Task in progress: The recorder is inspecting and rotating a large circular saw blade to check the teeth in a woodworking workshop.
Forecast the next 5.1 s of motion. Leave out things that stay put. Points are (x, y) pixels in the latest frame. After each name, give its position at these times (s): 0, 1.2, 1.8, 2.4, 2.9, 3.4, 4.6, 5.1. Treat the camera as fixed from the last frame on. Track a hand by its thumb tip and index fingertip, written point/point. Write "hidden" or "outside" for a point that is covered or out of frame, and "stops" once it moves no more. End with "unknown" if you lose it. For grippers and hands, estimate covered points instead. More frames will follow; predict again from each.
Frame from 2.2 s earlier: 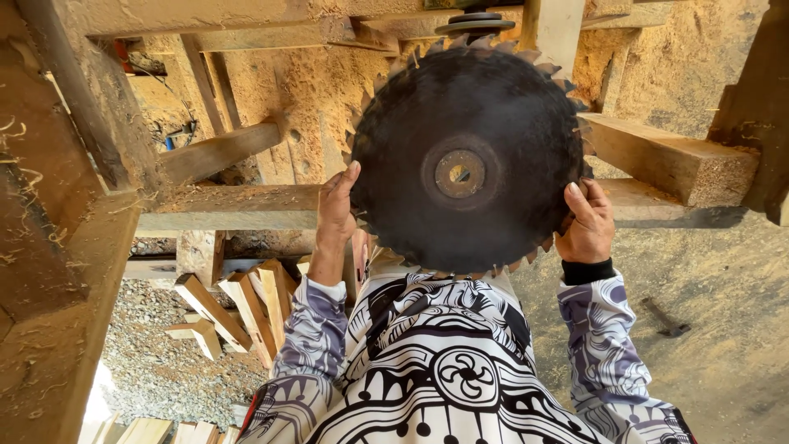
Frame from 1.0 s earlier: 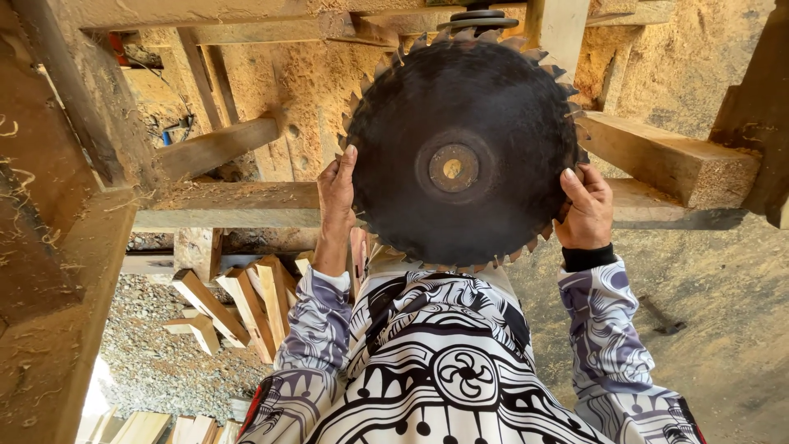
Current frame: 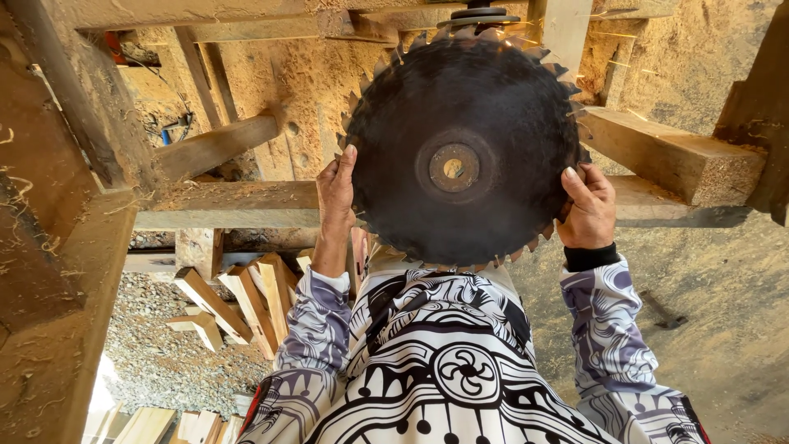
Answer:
right hand: (568, 169)/(570, 168) (557, 202)/(554, 192) (564, 194)/(560, 180) (563, 193)/(563, 182) (562, 194)/(560, 180) (566, 186)/(564, 174) (569, 176)/(565, 162) (567, 177)/(564, 164)

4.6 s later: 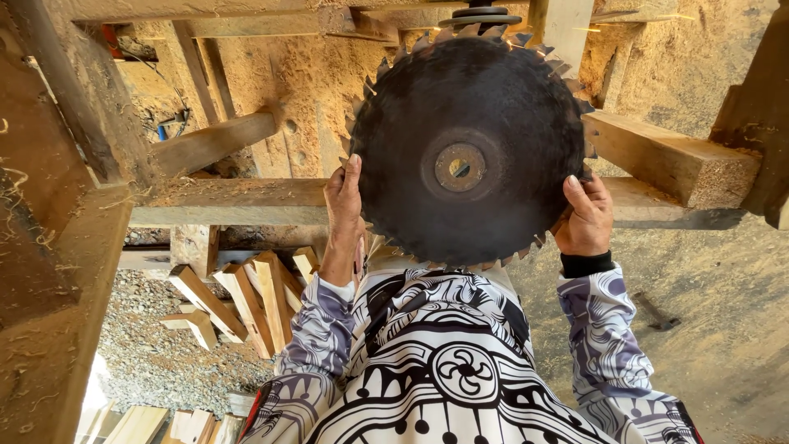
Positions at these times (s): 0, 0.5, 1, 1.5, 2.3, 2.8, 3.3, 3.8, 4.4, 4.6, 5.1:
right hand: (570, 177)/(566, 163) (568, 178)/(565, 165) (572, 177)/(568, 165) (576, 161)/(571, 153) (573, 157)/(569, 150) (575, 158)/(571, 151) (575, 156)/(572, 150) (568, 186)/(569, 168) (567, 196)/(562, 182) stops

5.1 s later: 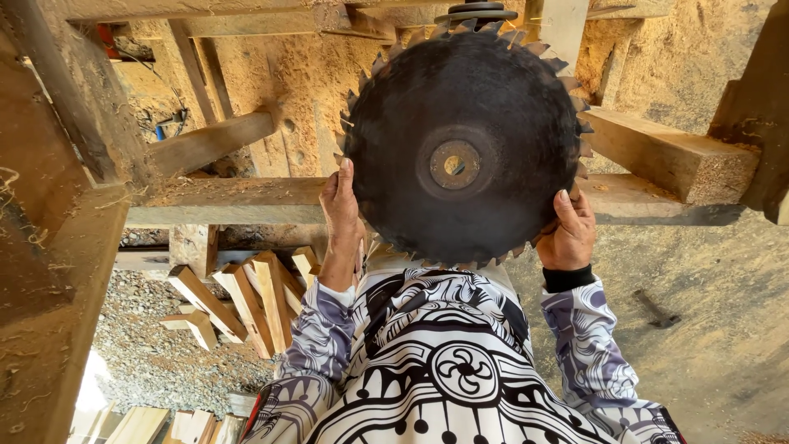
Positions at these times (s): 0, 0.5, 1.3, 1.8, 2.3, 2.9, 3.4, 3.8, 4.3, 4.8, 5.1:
right hand: (562, 192)/(560, 181) (560, 192)/(558, 180) (564, 186)/(562, 172) (565, 172)/(561, 157) (566, 170)/(561, 154) (564, 172)/(560, 159) (564, 173)/(560, 160) (571, 171)/(567, 155) (554, 200)/(549, 179) (562, 196)/(560, 184) (564, 195)/(562, 185)

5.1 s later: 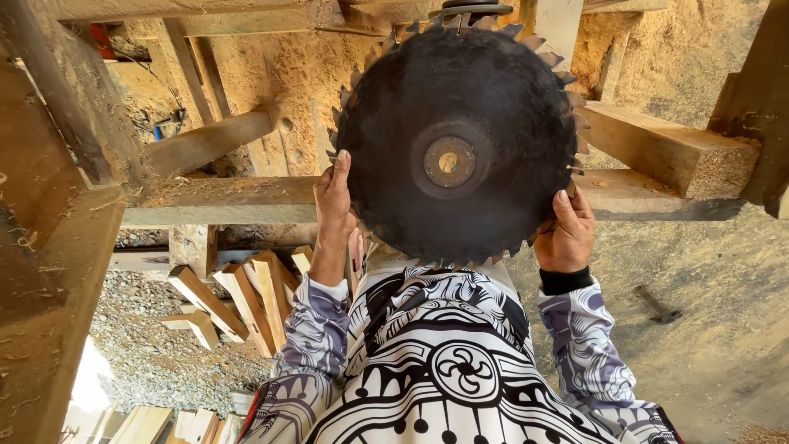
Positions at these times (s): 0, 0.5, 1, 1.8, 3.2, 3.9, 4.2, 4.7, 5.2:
right hand: (561, 192)/(560, 182) (559, 192)/(557, 180) (558, 191)/(557, 176) (566, 173)/(564, 158) (566, 173)/(563, 162) (573, 171)/(569, 155) (555, 200)/(551, 178) (565, 188)/(561, 171) (560, 192)/(557, 175)

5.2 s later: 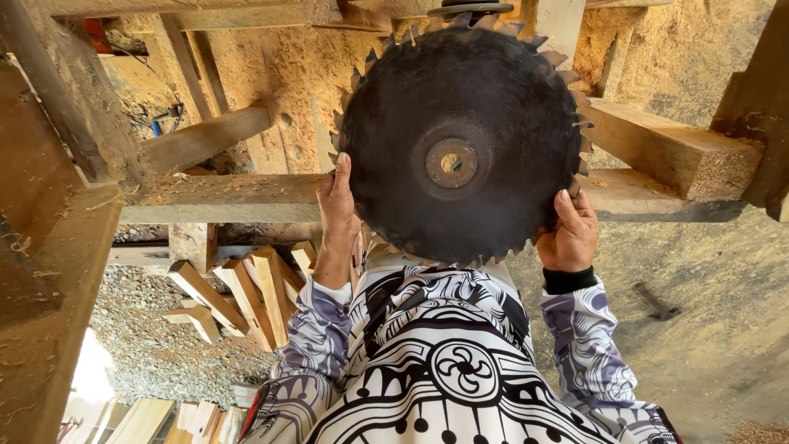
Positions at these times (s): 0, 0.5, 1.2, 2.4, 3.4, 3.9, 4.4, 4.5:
large black circular saw blade: (452, 158) (453, 159) (448, 158) (448, 157) (460, 173) (475, 182) (466, 196) (464, 196)
left hand: (343, 159)/(351, 161) (343, 159)/(350, 161) (340, 171)/(344, 168) (340, 171)/(349, 168) (339, 180)/(354, 175) (357, 182)/(353, 174) (353, 180)/(351, 173) (340, 169)/(340, 163)
right hand: (563, 192)/(560, 175) (562, 193)/(560, 178) (562, 181)/(558, 168) (562, 177)/(558, 167) (575, 210)/(575, 194) (594, 229)/(605, 218) (586, 236)/(594, 222) (589, 233)/(597, 220)

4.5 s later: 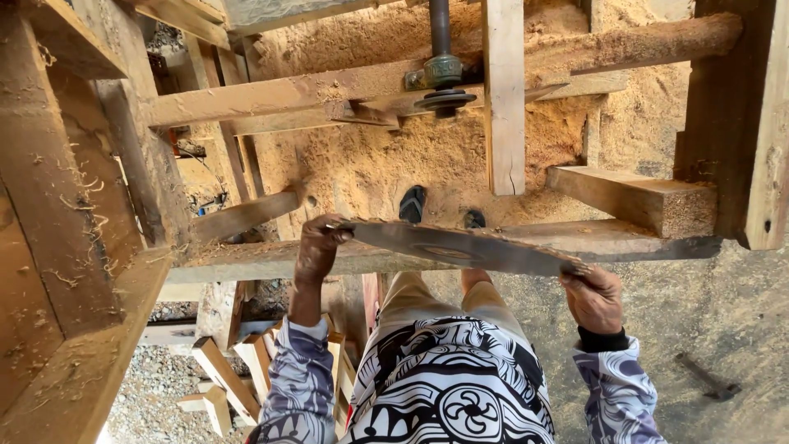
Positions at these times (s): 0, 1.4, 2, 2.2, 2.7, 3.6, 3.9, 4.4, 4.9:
large black circular saw blade: (451, 249) (444, 219) stops
left hand: (350, 232)/(349, 227) (359, 190)/(351, 216) (360, 185)/(352, 212) (360, 185)/(352, 211) (360, 186)/(355, 211) (359, 188)/(352, 214) (353, 205)/(348, 231) stops
right hand: (568, 278)/(570, 265) (526, 247)/(524, 234) (526, 245)/(523, 232) (525, 246)/(522, 233) (526, 245)/(522, 236) (523, 244)/(521, 235) (526, 239)/(524, 232) (527, 234)/(527, 224) (528, 233)/(526, 223)

